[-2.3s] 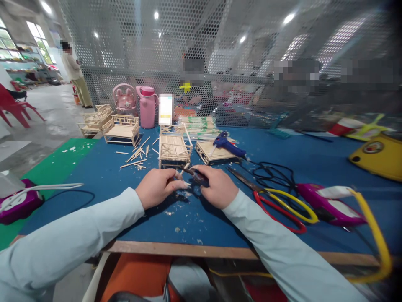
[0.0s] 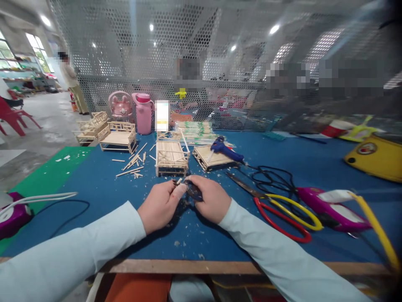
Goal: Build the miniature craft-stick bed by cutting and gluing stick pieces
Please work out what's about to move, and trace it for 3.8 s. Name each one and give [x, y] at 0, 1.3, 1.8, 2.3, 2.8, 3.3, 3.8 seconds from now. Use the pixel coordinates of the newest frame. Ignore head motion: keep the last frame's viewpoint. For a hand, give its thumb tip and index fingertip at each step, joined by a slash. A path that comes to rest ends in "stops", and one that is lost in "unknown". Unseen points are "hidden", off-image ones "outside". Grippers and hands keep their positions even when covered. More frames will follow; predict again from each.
dark-handled cutting pliers: [193, 190] [192, 191] [206, 181] [210, 184] [210, 184] hidden hidden
thin wooden stick: [180, 181] [181, 182] [144, 171] [139, 169] hidden hidden hidden
short cut stick piece: hidden hidden [186, 191] [186, 191] [185, 191] [187, 157] [181, 156]
left hand: [184, 184]/[180, 198] [183, 182]/[172, 200] [144, 177]/[138, 179] [141, 169]/[139, 167] [157, 163]/[157, 160] [166, 148]/[177, 134] [175, 157]/[183, 144]
right hand: [195, 196]/[184, 187] [194, 197]/[185, 189] [202, 187]/[209, 173] [232, 224]/[227, 225] [191, 190]/[191, 194] [186, 160]/[190, 165] [183, 159]/[186, 163]

